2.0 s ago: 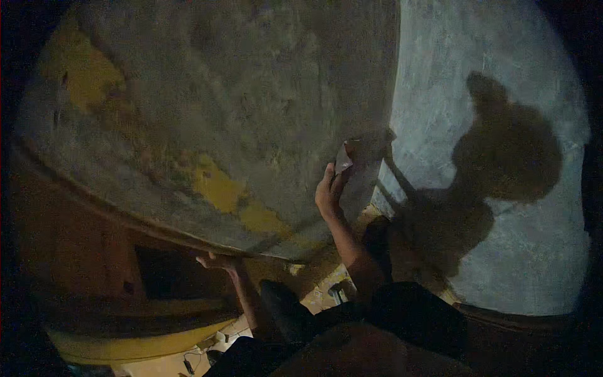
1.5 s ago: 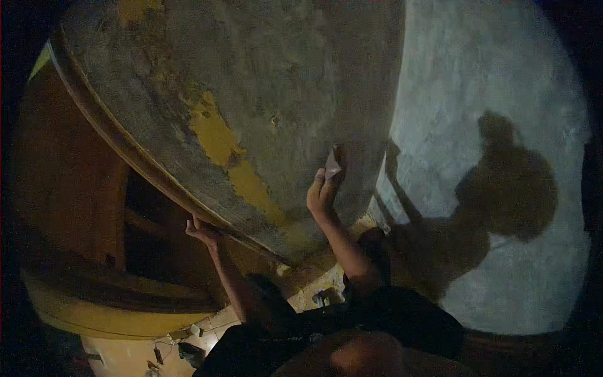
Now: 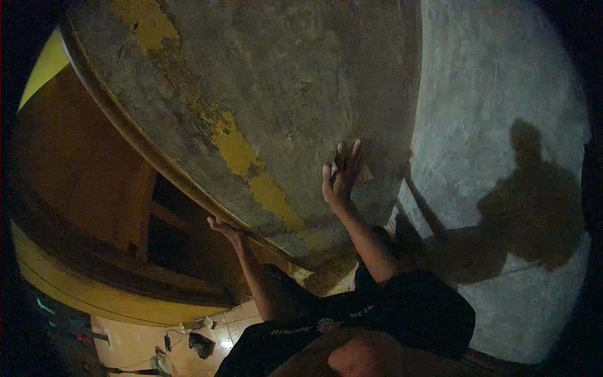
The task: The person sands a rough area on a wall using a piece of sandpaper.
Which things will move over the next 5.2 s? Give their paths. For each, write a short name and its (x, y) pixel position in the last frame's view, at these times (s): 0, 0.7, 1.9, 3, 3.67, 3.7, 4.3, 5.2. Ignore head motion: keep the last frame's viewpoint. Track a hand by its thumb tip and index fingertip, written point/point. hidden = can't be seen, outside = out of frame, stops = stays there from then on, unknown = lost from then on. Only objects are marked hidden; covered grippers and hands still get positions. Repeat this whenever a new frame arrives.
folded piece of sandpaper: (349, 165) (370, 156) (364, 140) (363, 149) (365, 142) (363, 146) (362, 158) (359, 152)
left hand: (221, 217)/(210, 214) (232, 208)/(236, 196) (258, 209)/(228, 207) (244, 220)/(227, 208) stops
right hand: (334, 162)/(350, 140) (348, 149)/(364, 129) (352, 147)/(361, 131) (351, 150)/(357, 132) (351, 150)/(357, 131) (350, 153)/(354, 135) (348, 161)/(350, 144) (347, 160)/(350, 143)

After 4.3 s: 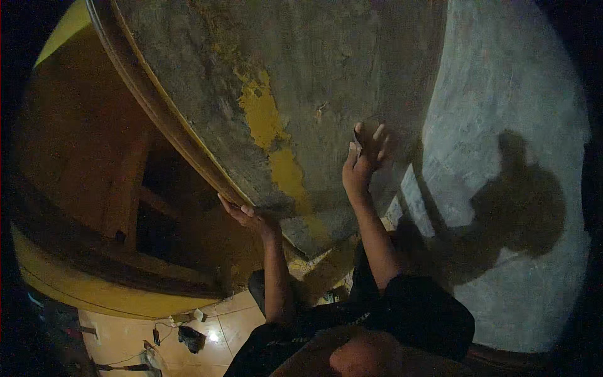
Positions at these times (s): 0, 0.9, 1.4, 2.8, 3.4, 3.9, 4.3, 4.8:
folded piece of sandpaper: (369, 141) (369, 135) (368, 137) (362, 133) (362, 130) (360, 128) (364, 121) (355, 124)
right hand: (354, 144)/(358, 127) (354, 143)/(360, 125) (353, 144)/(359, 126) (348, 137)/(355, 119) (347, 136)/(352, 118) (346, 134)/(351, 116) (347, 130)/(350, 112) (338, 133)/(340, 115)

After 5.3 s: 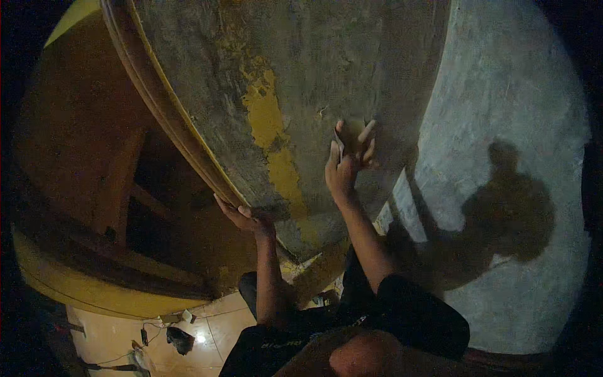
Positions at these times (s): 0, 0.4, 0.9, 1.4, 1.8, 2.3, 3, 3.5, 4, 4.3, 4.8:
folded piece of sandpaper: (352, 137) (347, 141) (342, 133) (341, 129) (338, 128) (336, 123) (338, 114) (338, 116) (342, 243) (332, 269) (346, 265)
right hand: (336, 141)/(339, 122) (328, 144)/(329, 126) (324, 139)/(346, 119) (325, 138)/(329, 117) (320, 138)/(330, 116) (316, 135)/(326, 112) (315, 126)/(350, 103) (316, 126)/(347, 103) (359, 236)/(348, 225) (342, 256)/(336, 255) (373, 252)/(366, 255)

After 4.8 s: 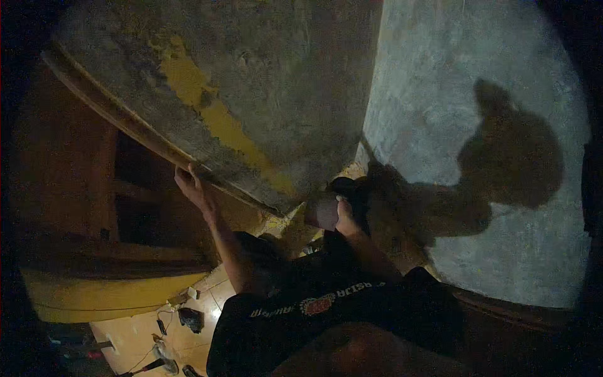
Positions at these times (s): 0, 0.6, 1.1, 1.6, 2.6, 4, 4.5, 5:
folded piece of sandpaper: (322, 211) (352, 132) (345, 79) (350, 69) (346, 75) (250, 96) (255, 107) (252, 107)
left hand: (187, 165)/(176, 165) (182, 177)/(177, 167) (198, 184)/(177, 179) (191, 178)/(175, 170) (202, 173)/(185, 166) (189, 172)/(181, 167) (190, 170)/(182, 165) (213, 160)/(185, 165)
right hand: (347, 194)/(342, 199) (362, 129)/(362, 132) (328, 84)/(340, 71) (334, 74)/(348, 60) (328, 75)/(343, 60) (225, 113)/(215, 96) (231, 121)/(221, 105) (229, 112)/(223, 92)

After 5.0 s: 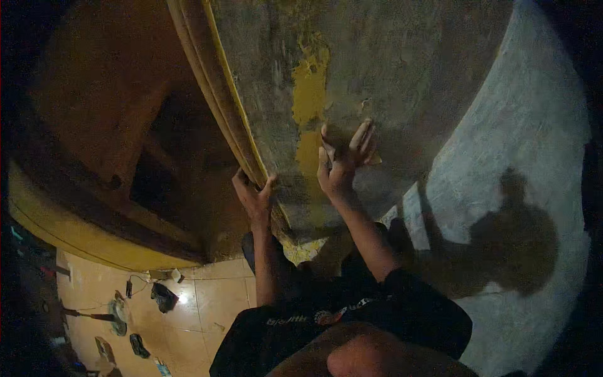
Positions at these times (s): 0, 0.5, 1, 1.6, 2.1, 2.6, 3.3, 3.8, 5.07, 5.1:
folded piece of sandpaper: (346, 149) (349, 127) (344, 121) (346, 127) (330, 163) (323, 156) (318, 164) (319, 160) (332, 120) (335, 125)
right hand: (322, 143)/(324, 121) (322, 124)/(326, 101) (320, 127)/(338, 101) (323, 132)/(332, 109) (311, 160)/(329, 143) (302, 156)/(310, 135) (292, 162)/(298, 143) (290, 161)/(294, 143) (297, 127)/(297, 106) (299, 131)/(299, 111)

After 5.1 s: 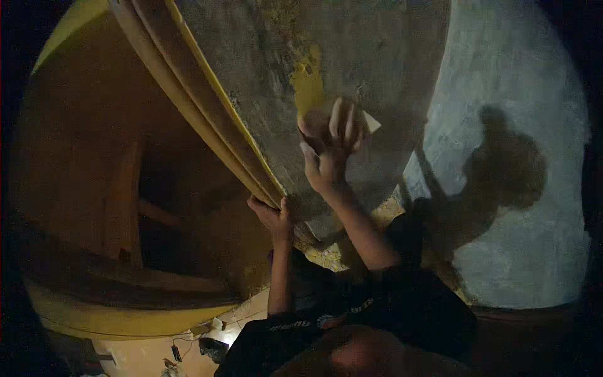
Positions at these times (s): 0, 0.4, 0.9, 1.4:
folded piece of sandpaper: (336, 123) (338, 121) (329, 133) (345, 226)
right hand: (303, 141)/(297, 121) (307, 136)/(302, 111) (299, 150)/(305, 119) (338, 234)/(336, 217)

